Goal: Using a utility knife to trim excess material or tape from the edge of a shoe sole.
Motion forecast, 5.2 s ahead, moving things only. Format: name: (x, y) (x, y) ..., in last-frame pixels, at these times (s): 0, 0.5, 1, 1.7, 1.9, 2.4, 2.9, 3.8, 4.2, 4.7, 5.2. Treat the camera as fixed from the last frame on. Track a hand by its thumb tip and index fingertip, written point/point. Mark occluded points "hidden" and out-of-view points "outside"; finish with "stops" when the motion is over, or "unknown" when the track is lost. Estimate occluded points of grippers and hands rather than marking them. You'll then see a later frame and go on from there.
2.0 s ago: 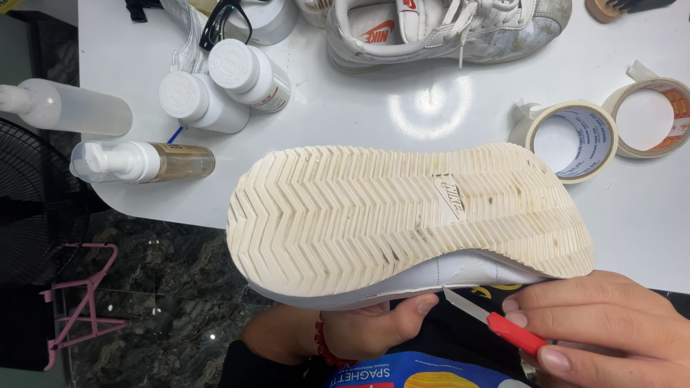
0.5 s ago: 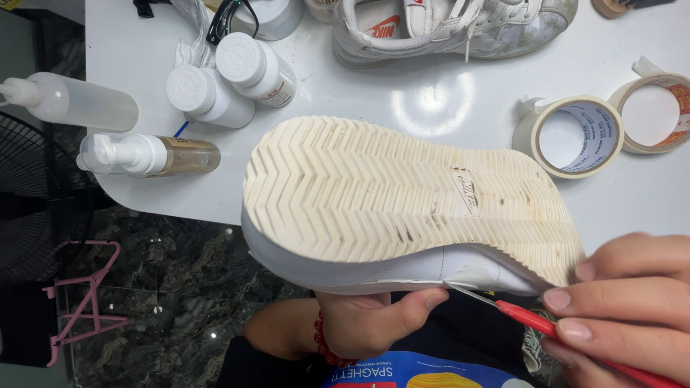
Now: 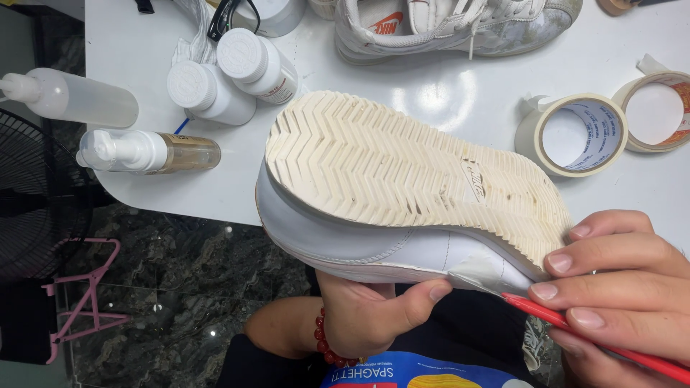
white Nike sneaker with cream sole: (408, 199) (407, 198) (408, 197) (416, 193) (417, 196) (418, 196) (420, 193) (424, 187) stops
red utility knife: (555, 318) (551, 319) (552, 318) (516, 328) (514, 335) (517, 336) (525, 335) (533, 329) (539, 333) (549, 337) (537, 328)
left hand: (437, 291)/(413, 217) (435, 289)/(414, 218) (435, 285)/(413, 210) (439, 285)/(424, 215) (437, 290)/(424, 216) (439, 293)/(421, 221) (438, 289)/(420, 212) (439, 280)/(433, 227) (438, 277)/(434, 224) (441, 276)/(432, 216) (444, 278)/(434, 230)
right hand: (544, 326)/(581, 313) (538, 328)/(571, 316) (539, 325)/(577, 314) (526, 345)/(549, 346) (526, 355)/(543, 360) (541, 355)/(556, 355) (553, 325)/(565, 324) (553, 337)/(587, 342) (549, 355)/(599, 351) (557, 365)/(610, 353) (552, 354)/(604, 338)

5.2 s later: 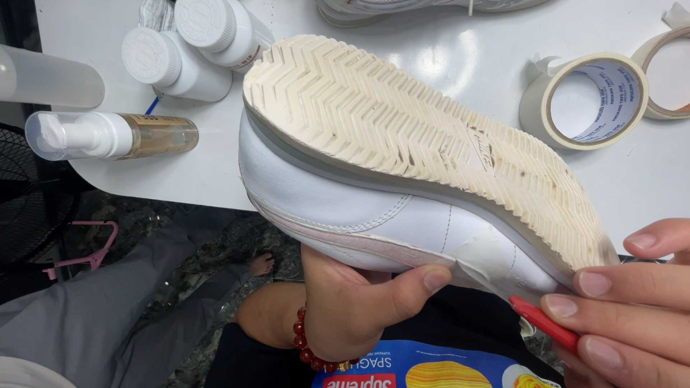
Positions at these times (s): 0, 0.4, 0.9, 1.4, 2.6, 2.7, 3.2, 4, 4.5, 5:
white Nike sneaker with cream sole: (416, 172) (416, 170) (415, 171) (417, 170) (418, 168) (418, 168) (426, 174) (401, 156) (372, 187) (375, 176)
red utility knife: (541, 322) (543, 327) (542, 333) (550, 335) (555, 334) (555, 334) (530, 344) (637, 217) (617, 202) (605, 199)
left hand: (435, 278)/(425, 223) (429, 273)/(422, 211) (426, 272)/(415, 202) (426, 271)/(415, 199) (426, 261)/(413, 185) (425, 260)/(412, 183) (419, 255)/(412, 181) (428, 236)/(392, 175) (428, 281)/(432, 238) (428, 263)/(403, 216)
right hand: (557, 348)/(616, 338) (559, 357)/(603, 345) (559, 364)/(597, 353) (573, 369)/(606, 360) (647, 321)/(648, 296) (633, 320)/(627, 294) (604, 315)/(556, 314) (536, 213)/(595, 167) (473, 237)/(550, 204) (463, 228)/(537, 200)

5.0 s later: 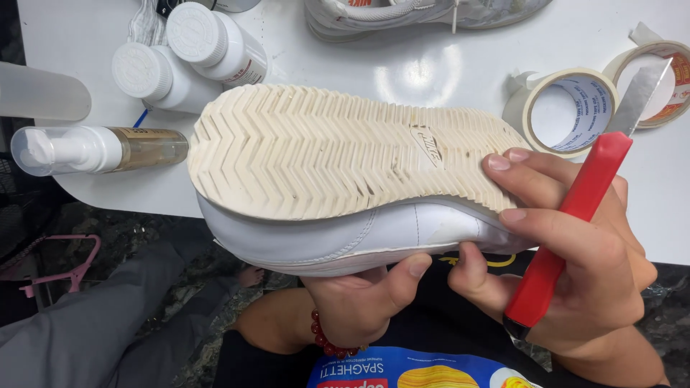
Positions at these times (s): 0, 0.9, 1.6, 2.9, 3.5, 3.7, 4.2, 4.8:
white Nike sneaker with cream sole: (367, 181) (381, 188) (392, 183) (413, 190) (412, 187) (410, 188) (377, 173) (358, 187)
red utility knife: (582, 203) (542, 340) (533, 322) (524, 324) (521, 330) (541, 339) outside (560, 233)
left hand: (418, 266)/(394, 220) (406, 273)/(354, 197) (411, 270)/(379, 203) (406, 256)/(386, 190) (401, 251)/(376, 186) (396, 246)/(370, 184) (418, 263)/(382, 191) (431, 264)/(429, 224)
right hand: (451, 231)/(519, 203) (527, 347)/(588, 336) (569, 360)/(583, 326) (566, 352)/(546, 326) (560, 351)/(532, 323) (580, 349)/(545, 324) (553, 305)/(574, 290) (453, 260)/(474, 256)

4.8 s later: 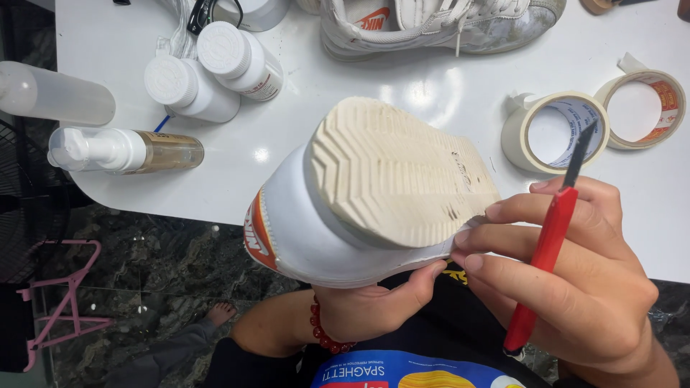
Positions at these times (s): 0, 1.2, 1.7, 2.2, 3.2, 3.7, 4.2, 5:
white Nike sneaker with cream sole: (372, 194) (379, 184) (379, 185) (382, 184) (393, 184) (395, 184) (399, 182) (407, 184)
red utility knife: (552, 237) (537, 234) (549, 238) (563, 249) (553, 251) (541, 246) (559, 259) (575, 259)
left hand: (436, 267)/(435, 230) (438, 275)/(432, 237) (436, 277)/(427, 238) (439, 282)/(431, 242) (440, 277)/(430, 234) stops
right hand: (458, 261)/(478, 256) (462, 262)/(490, 256) (462, 266)/(506, 263) (473, 263)/(505, 271) (473, 265)/(503, 275) (477, 267)/(501, 275) (462, 269)/(507, 277) (475, 268)/(519, 277)

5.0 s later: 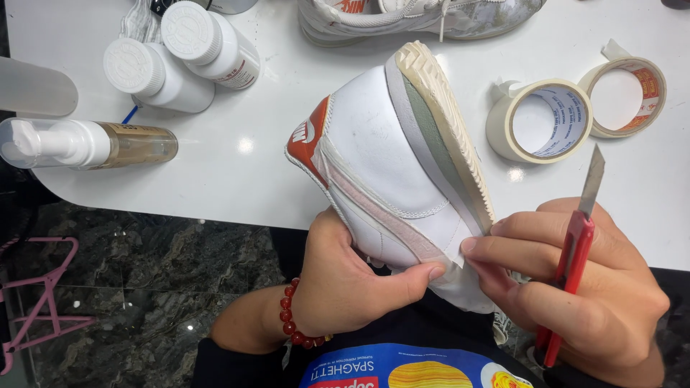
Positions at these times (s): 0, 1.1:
red utility knife: (572, 257) (558, 259)
left hand: (432, 274)/(423, 215) (430, 265)/(414, 193)

